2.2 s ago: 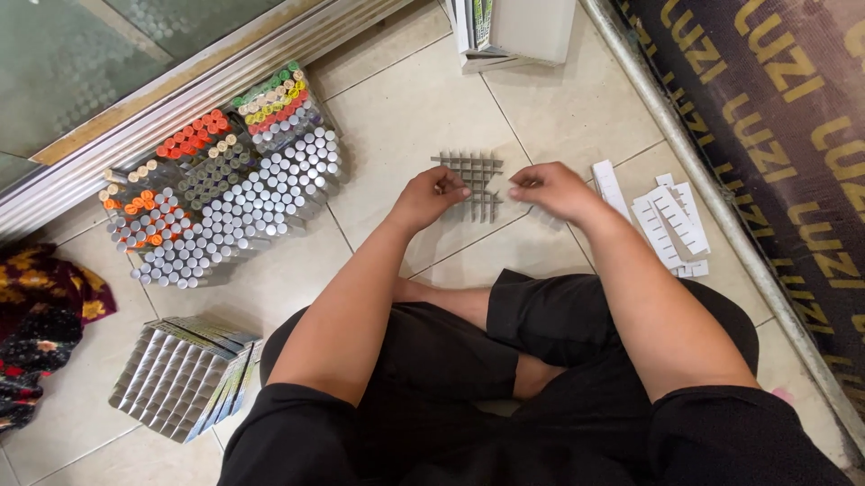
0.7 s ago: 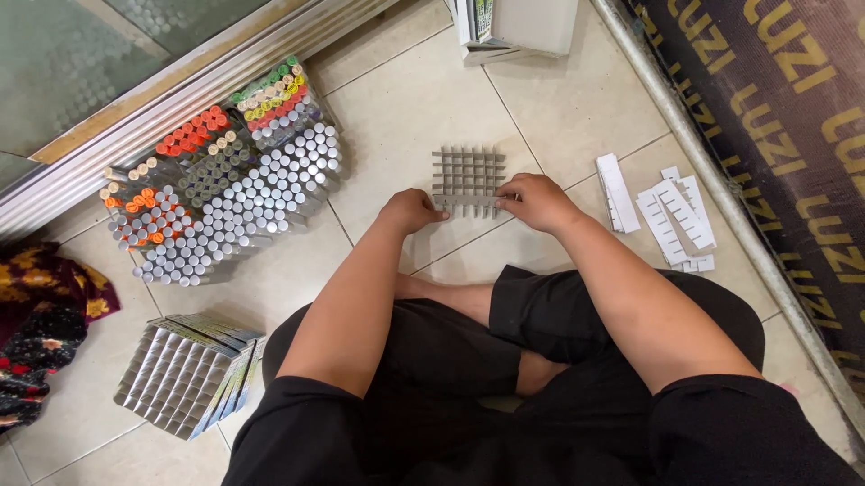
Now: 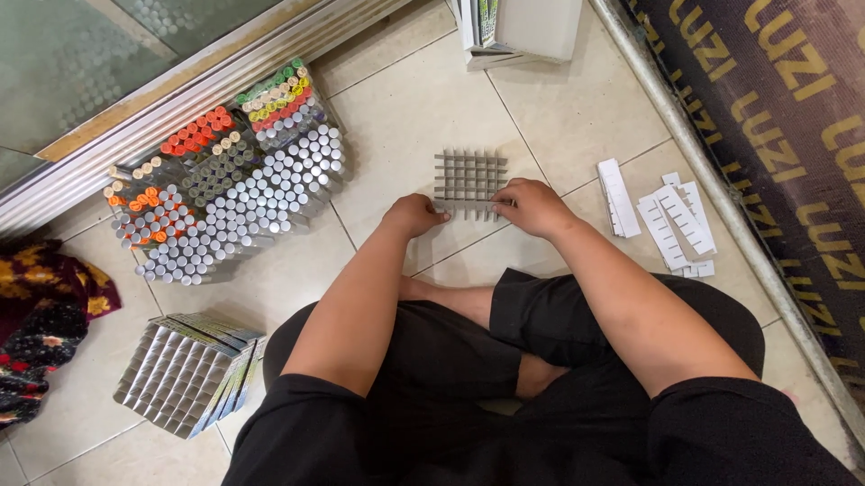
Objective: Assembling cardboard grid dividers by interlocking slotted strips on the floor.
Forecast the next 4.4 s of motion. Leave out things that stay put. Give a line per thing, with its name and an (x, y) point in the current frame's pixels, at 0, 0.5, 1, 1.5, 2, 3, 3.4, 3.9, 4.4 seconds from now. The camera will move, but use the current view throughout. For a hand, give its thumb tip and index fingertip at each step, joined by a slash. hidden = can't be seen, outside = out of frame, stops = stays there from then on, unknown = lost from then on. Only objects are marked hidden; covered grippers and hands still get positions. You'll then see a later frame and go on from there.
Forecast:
left hand: (450, 219)/(433, 216) (450, 219)/(432, 214) (450, 219)/(433, 215) (450, 209)/(432, 213) (449, 213)/(432, 214) (445, 208)/(427, 211) (442, 199)/(427, 200) (462, 193)/(460, 156) (464, 191)/(461, 158)
right hand: (497, 207)/(495, 203) (496, 207)/(495, 203) (497, 209)/(493, 204) (500, 210)/(494, 208) (497, 210)/(493, 208) (506, 198)/(503, 196) (512, 182)/(511, 177) (469, 190)/(476, 154) (469, 189)/(473, 158)

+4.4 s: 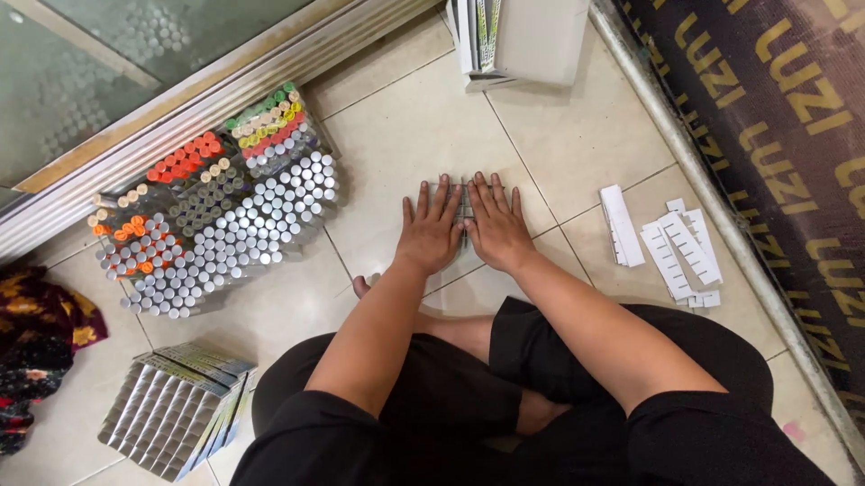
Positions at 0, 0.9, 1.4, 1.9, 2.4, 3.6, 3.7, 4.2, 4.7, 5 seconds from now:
left hand: (463, 224)/(460, 189) (436, 243)/(427, 256) (441, 241)/(437, 254) (443, 231)/(440, 239) (454, 224)/(446, 221) (457, 224)/(455, 221) (459, 225)/(457, 221) (459, 224)/(453, 222) (453, 215)/(451, 212) (456, 217)/(456, 213)
right hand: (467, 222)/(471, 189) (507, 189)/(505, 186) (504, 192)/(502, 193) (500, 200)/(499, 201) (484, 212)/(485, 211) (464, 234)/(470, 226) (463, 237)/(469, 227) (458, 233)/(465, 230) (469, 223)/(467, 211) (470, 222)/(469, 214)

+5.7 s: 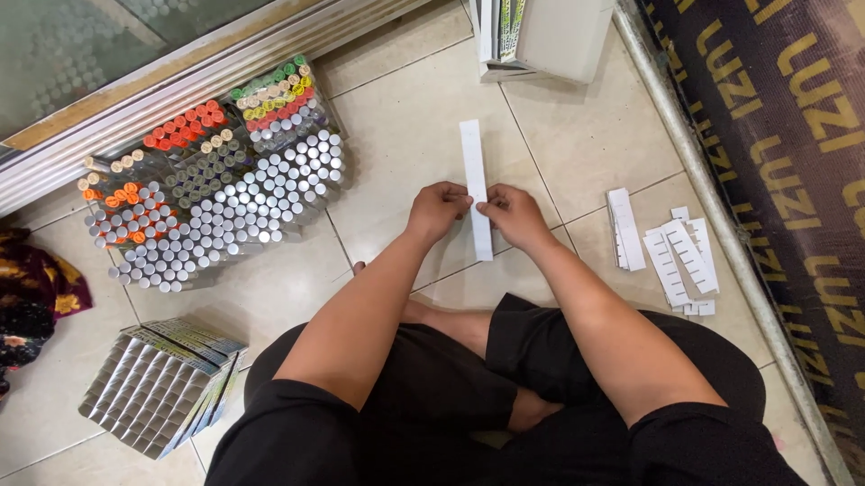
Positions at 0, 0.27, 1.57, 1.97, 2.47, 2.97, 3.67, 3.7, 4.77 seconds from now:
cardboard grid divider: (476, 190) (489, 184) (477, 219) (483, 221) (487, 269) (487, 277) (494, 234) (494, 232) (486, 229)
shallow cardboard box tray: (564, 35) (564, 35) (562, 15) (555, 13) (501, 183) (468, 223) (464, 219) (465, 217) (481, 231)
left hand: (468, 202)/(466, 197) (450, 199)/(452, 195) (458, 212)/(464, 210) (465, 215)/(469, 213) (461, 252)/(465, 253) (456, 255)/(461, 255) (445, 237)/(437, 199) (440, 236)/(427, 201) (452, 278)/(430, 240)
right hand: (481, 205)/(481, 202) (494, 206)/(498, 197) (565, 93)/(572, 62) (555, 80)/(556, 75) (513, 220)/(511, 215) (499, 284)/(502, 270) (510, 256)/(513, 246) (511, 255)/(513, 245) (499, 251)/(500, 242)

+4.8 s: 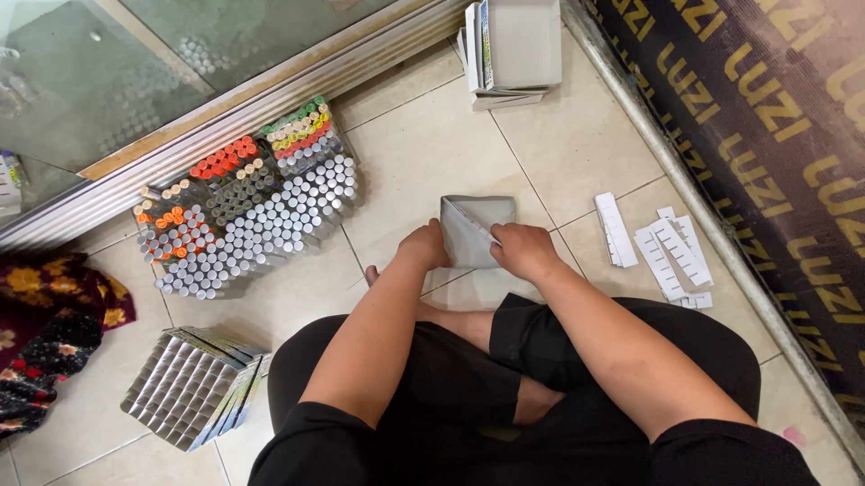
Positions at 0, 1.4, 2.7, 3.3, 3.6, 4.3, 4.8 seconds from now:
cardboard grid divider: (482, 228) (479, 241) (479, 240) (476, 241) stops
shallow cardboard box tray: (478, 231) (454, 238) stops
left hand: (453, 271)/(433, 240) (469, 242)/(475, 237) (464, 241)/(470, 228) (456, 247)/(473, 222) (454, 248)/(475, 221) (456, 244)/(472, 227) (452, 261)/(474, 215)
right hand: (495, 247)/(497, 241) (487, 249)/(491, 242) (510, 260)/(515, 254) (510, 257)/(508, 250) (509, 259)/(507, 252) (517, 264)/(516, 257) (509, 264)/(508, 253)

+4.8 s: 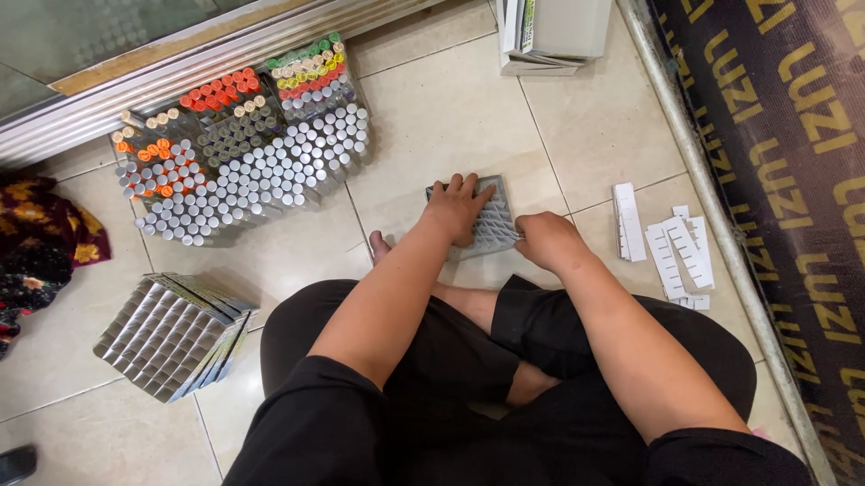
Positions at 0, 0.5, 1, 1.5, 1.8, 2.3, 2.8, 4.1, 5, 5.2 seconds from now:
cardboard grid divider: (484, 219) (479, 218) (477, 217) (476, 218) (477, 219) (475, 221) (465, 211) (468, 211) stops
left hand: (462, 236)/(491, 190) (453, 247)/(489, 186) (455, 240)/(486, 187) (462, 240)/(486, 187) (460, 239)/(486, 186) (453, 241)/(491, 191) (437, 202)/(450, 161) (426, 187)/(432, 182) (427, 188)/(431, 189) (429, 196)/(429, 192)
right hand: (523, 246)/(521, 235) (504, 246)/(511, 230) (497, 252)/(513, 232) (504, 250)/(513, 249) (502, 249)/(506, 244) (492, 248)/(497, 243) (491, 247)/(497, 244) (499, 247)/(505, 242) (507, 243)/(511, 238) (507, 245)/(512, 243)

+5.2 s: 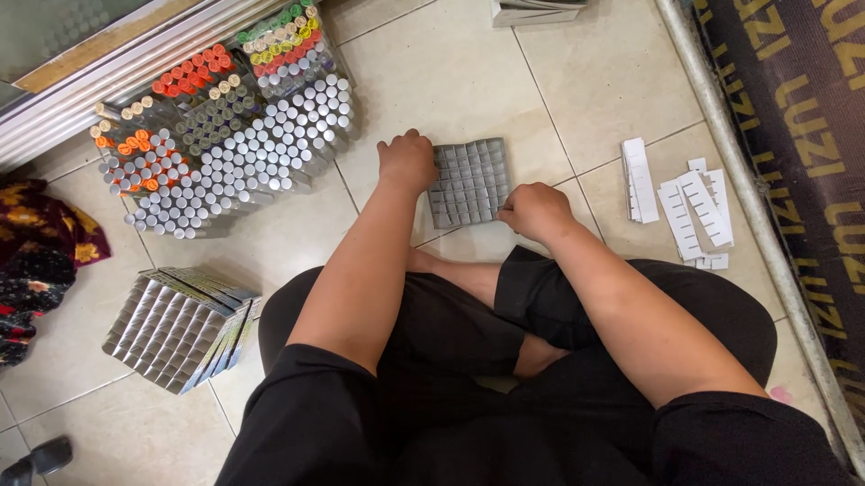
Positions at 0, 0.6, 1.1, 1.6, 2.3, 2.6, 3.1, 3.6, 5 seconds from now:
cardboard grid divider: (469, 182) (472, 180) (475, 180) (478, 181) (482, 183) (483, 182) (489, 181) (491, 180) (486, 158)
shallow cardboard box tray: (469, 182) (472, 180) (475, 180) (478, 181) (482, 184) (483, 182) (489, 181) (492, 180) (487, 158)
left hand: (421, 166)/(422, 162) (426, 168)/(429, 161) (435, 163)/(435, 149) (437, 168)/(439, 150) (459, 185)/(422, 164) (462, 184)/(435, 175) (459, 184)/(441, 179) (464, 187)/(445, 179) (468, 179)/(441, 160)
right hand: (505, 214)/(511, 211) (506, 215)/(510, 209) (509, 205)/(515, 190) (513, 201)/(515, 191) (526, 188)/(529, 185) (520, 191)/(529, 193) (511, 192)/(531, 195) (512, 192)/(538, 195) (518, 176)/(534, 170)

